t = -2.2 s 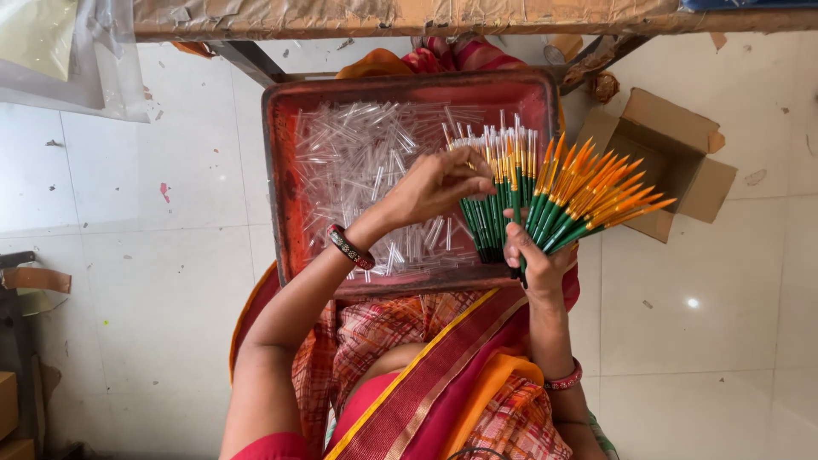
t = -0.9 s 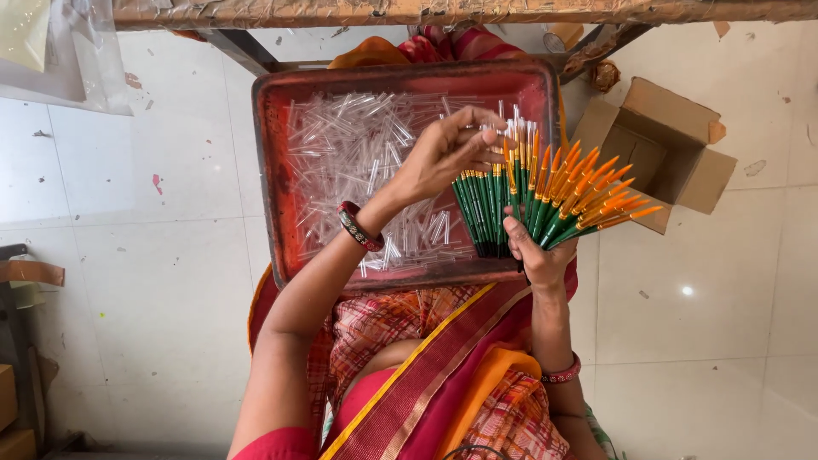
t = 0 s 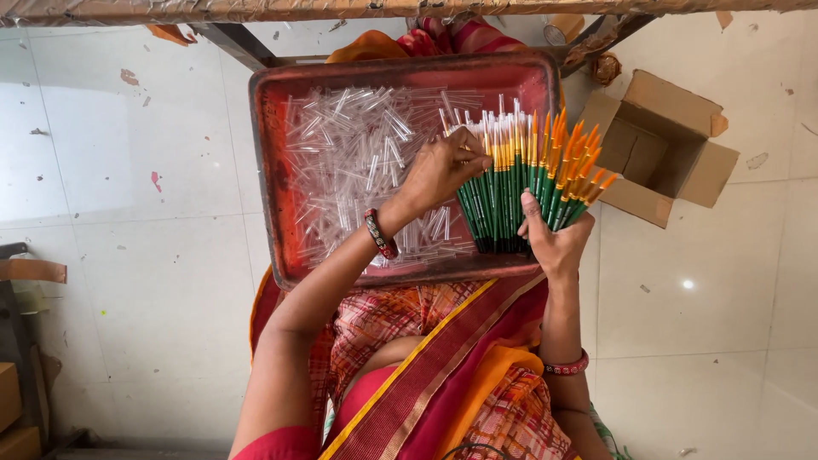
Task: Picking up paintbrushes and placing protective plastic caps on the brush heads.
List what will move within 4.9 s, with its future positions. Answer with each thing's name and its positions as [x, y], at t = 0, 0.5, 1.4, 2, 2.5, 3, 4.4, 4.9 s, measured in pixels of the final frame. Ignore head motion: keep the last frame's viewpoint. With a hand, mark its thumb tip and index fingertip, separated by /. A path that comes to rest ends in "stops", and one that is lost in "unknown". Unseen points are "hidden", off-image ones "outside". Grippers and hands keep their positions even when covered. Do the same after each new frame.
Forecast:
bunch of green paintbrushes with orange bristles: [559, 188] [556, 211] [554, 196] [553, 216] [529, 192] [551, 191] [566, 196] [560, 208]
left hand: [486, 158]/[478, 145] [477, 113]/[495, 113] [460, 189]/[454, 186] [480, 132]/[494, 136] [445, 178]/[434, 176] [461, 197]/[446, 194] [494, 148]/[498, 141] [501, 153]/[501, 159]
right hand: [526, 196]/[528, 198] [510, 221]/[515, 212] [517, 203]/[516, 200] [504, 227]/[512, 214] [522, 200]/[535, 204] [510, 205]/[507, 197] [523, 205]/[524, 199] [510, 215]/[515, 205]

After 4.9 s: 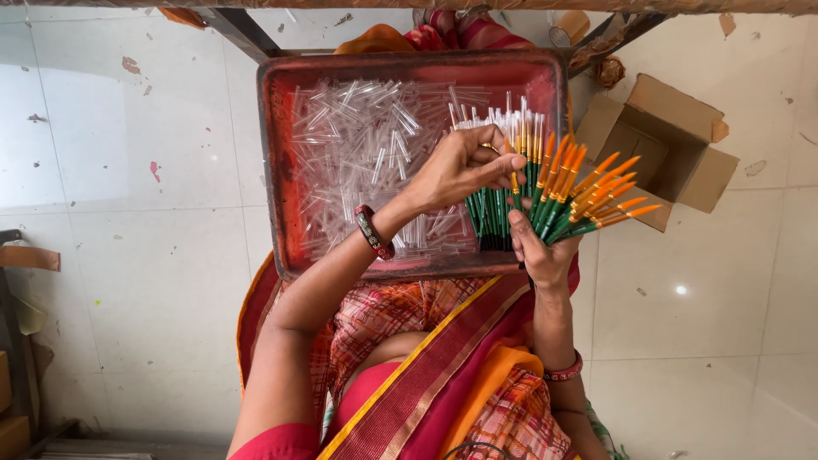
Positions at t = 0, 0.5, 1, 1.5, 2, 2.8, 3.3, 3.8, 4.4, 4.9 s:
bunch of green paintbrushes with orange bristles: [566, 207] [567, 172] [575, 185] [577, 184] [563, 201] [520, 188] [559, 207] [505, 196] [538, 181] [565, 183]
left hand: [509, 149]/[509, 155] [459, 200]/[458, 208] [467, 215]/[460, 212] [463, 205]/[457, 199] [490, 156]/[496, 139] [483, 146]/[477, 143] [481, 119]/[500, 117] [486, 163]/[469, 164] [448, 205]/[445, 210] [441, 202]/[443, 206]
right hand: [516, 212]/[521, 203] [541, 179]/[549, 184] [539, 189]/[532, 188] [541, 192]/[533, 188] [518, 208]/[518, 199] [504, 196]/[519, 195] [513, 216]/[519, 206] [508, 197]/[515, 203] [505, 195]/[499, 197] [535, 193]/[526, 190]

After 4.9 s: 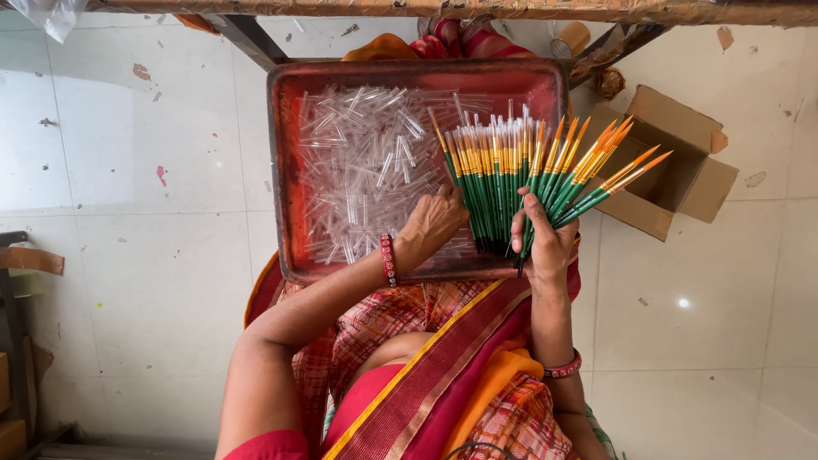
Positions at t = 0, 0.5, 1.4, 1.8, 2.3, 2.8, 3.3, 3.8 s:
bunch of green paintbrushes with orange bristles: [562, 189] [546, 213] [554, 190] [557, 218] [556, 215] [566, 189] [554, 214] [521, 178]
left hand: [440, 207]/[441, 212] [473, 149]/[485, 146] [482, 150]/[476, 140] [471, 93]/[483, 92] [497, 136]/[494, 129] [497, 144]/[492, 132] [486, 124]/[499, 131] [441, 177]/[445, 170]
right hand: [532, 198]/[524, 195] [501, 221]/[507, 213] [522, 198]/[517, 191] [513, 225]/[519, 214] [512, 217]/[517, 208] [532, 195]/[525, 187] [510, 220]/[514, 207] [500, 195]/[512, 186]

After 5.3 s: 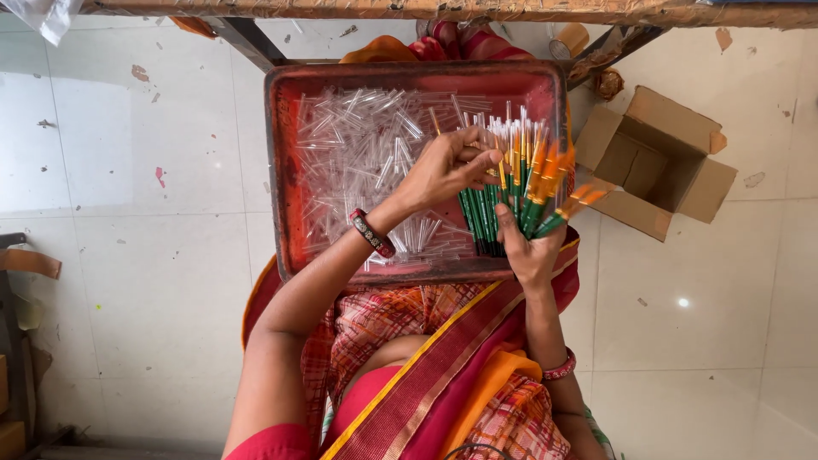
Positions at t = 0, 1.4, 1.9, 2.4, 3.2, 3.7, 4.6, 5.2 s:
bunch of green paintbrushes with orange bristles: [537, 204] [537, 183] [544, 193] [544, 201] [550, 179] [542, 201] [542, 186] [537, 203]
left hand: [494, 155]/[498, 153] [479, 152]/[485, 118] [491, 142]/[502, 129] [495, 139]/[497, 145] [441, 199]/[439, 202] [477, 134]/[494, 128] [488, 154]/[486, 146] [494, 150]/[492, 156]
right hand: [504, 208]/[511, 203] [516, 193]/[521, 191] [512, 209]/[505, 202] [506, 217]/[502, 213] [530, 191]/[515, 192] [509, 215]/[502, 211] [520, 200]/[510, 198] [505, 216]/[504, 211]

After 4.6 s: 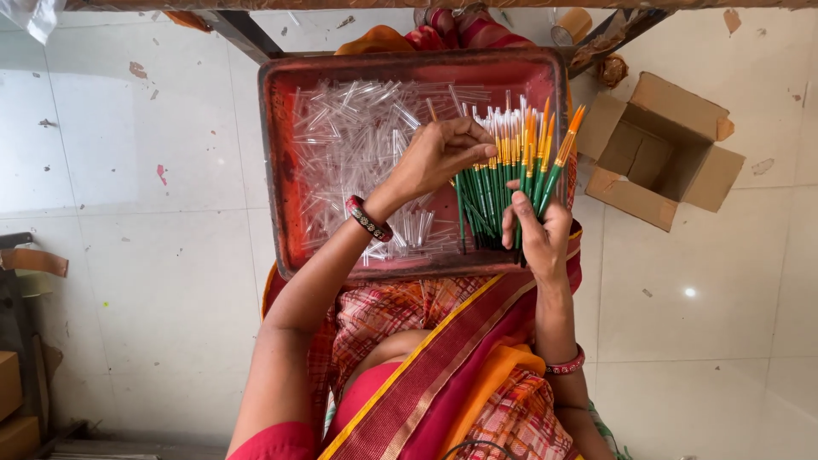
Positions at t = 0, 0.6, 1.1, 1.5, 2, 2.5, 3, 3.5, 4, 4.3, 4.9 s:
bunch of green paintbrushes with orange bristles: [541, 180] [536, 197] [557, 168] [541, 177] [539, 180] [533, 202] [533, 198] [531, 183] [537, 200] [520, 184] [532, 200]
left hand: [486, 148]/[484, 140] [491, 144]/[489, 150] [433, 187]/[426, 190] [445, 199]/[439, 203] [443, 205]/[441, 206] [460, 134]/[475, 127] [485, 155]/[492, 149] [485, 149]/[485, 139] [475, 114]/[488, 115] [485, 151]/[483, 141] [477, 119]/[491, 115]
right hand: [518, 194]/[509, 192] [504, 211]/[503, 206] [535, 185]/[534, 173] [528, 189]/[512, 187] [528, 192]/[511, 183] [502, 219]/[499, 214] [503, 211]/[497, 210] [515, 194]/[502, 188] [505, 216]/[503, 213] [509, 194]/[511, 191] [507, 215]/[505, 209]

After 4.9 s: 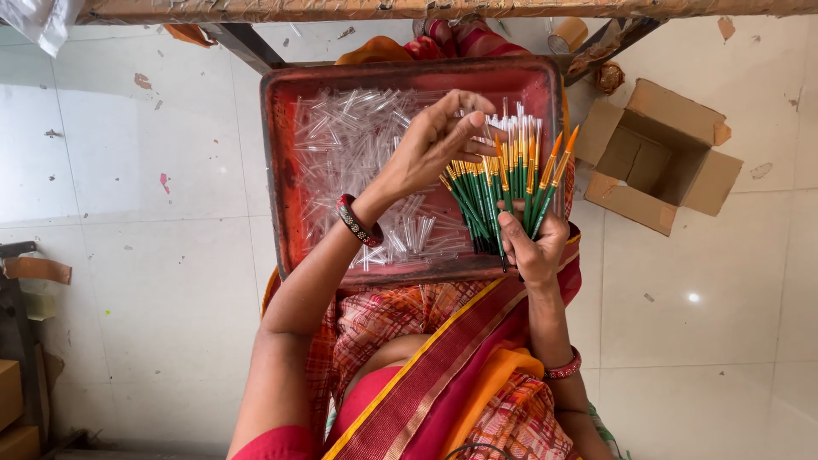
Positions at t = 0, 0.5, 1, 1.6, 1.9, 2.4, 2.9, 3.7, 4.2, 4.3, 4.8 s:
bunch of green paintbrushes with orange bristles: [532, 199] [525, 189] [522, 173] [522, 198] [525, 197] [560, 165] [528, 179] [521, 201] [528, 176] [523, 175] [500, 193]
left hand: [477, 118]/[491, 114] [488, 152]/[489, 142] [468, 185]/[458, 172] [483, 127]/[500, 118] [490, 138]/[499, 144] [429, 179]/[425, 177] [433, 185]/[432, 190] [472, 112]/[486, 111] [478, 155]/[472, 141] [484, 155]/[476, 145] [465, 104]/[483, 104]
right hand: [508, 214]/[505, 208] [505, 199]/[507, 196] [491, 199]/[508, 195] [506, 214]/[492, 210] [503, 214]/[490, 209] [545, 181]/[545, 166] [522, 193]/[509, 179] [510, 216]/[491, 216] [517, 193]/[520, 173] [521, 192]/[512, 174] [502, 212]/[490, 205]

